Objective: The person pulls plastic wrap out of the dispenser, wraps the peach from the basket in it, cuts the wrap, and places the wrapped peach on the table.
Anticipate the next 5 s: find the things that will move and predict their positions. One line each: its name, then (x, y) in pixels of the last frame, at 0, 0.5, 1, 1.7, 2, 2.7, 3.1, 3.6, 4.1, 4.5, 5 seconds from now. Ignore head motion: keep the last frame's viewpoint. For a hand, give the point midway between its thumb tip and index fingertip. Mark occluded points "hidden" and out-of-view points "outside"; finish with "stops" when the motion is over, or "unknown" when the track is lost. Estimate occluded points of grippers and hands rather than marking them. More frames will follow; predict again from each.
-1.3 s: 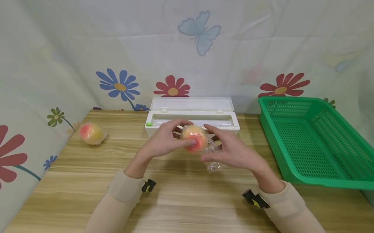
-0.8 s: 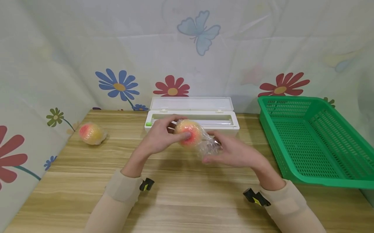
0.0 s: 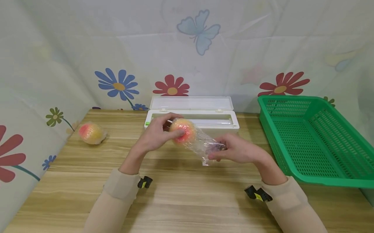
peach in clear plastic wrap: (183, 132) (184, 133) (177, 124) (188, 126) (189, 126) (193, 128) (195, 129) (197, 129) (199, 129) (200, 130) (201, 132)
left hand: (187, 126) (187, 126) (179, 118) (189, 120) (190, 121) (195, 124) (197, 125) (198, 126) (199, 127) stops
right hand: (211, 155) (211, 154) (218, 126) (210, 126) (210, 126) (210, 128) (211, 127) (209, 128) (204, 130) (203, 131) (204, 133)

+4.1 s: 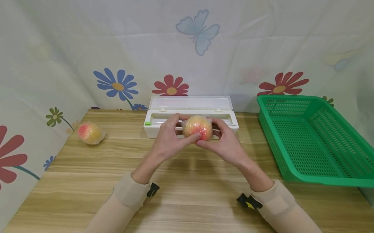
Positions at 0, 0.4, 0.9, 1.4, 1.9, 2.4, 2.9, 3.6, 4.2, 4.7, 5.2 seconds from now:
peach in clear plastic wrap: (198, 129) (199, 130) (200, 131) (198, 133) (191, 125) (194, 126) (198, 129) stops
left hand: (198, 127) (200, 129) (200, 130) (198, 130) (191, 123) (194, 124) (198, 128) (200, 125) (199, 122) (203, 125) (205, 128)
right hand: (203, 130) (203, 131) (203, 133) (204, 132) (213, 121) (208, 123) (206, 125) (207, 125) (212, 120) (216, 125) (214, 123)

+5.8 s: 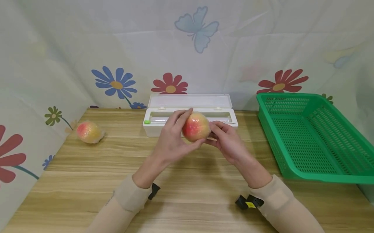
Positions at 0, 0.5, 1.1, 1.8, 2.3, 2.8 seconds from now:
peach in clear plastic wrap: (196, 127) (169, 130) (132, 135) (102, 147) (95, 151) (92, 152)
left hand: (201, 125) (175, 127) (137, 131) (112, 141) (100, 145) (98, 147)
right hand: (208, 124) (209, 134) (216, 140) (220, 142) stops

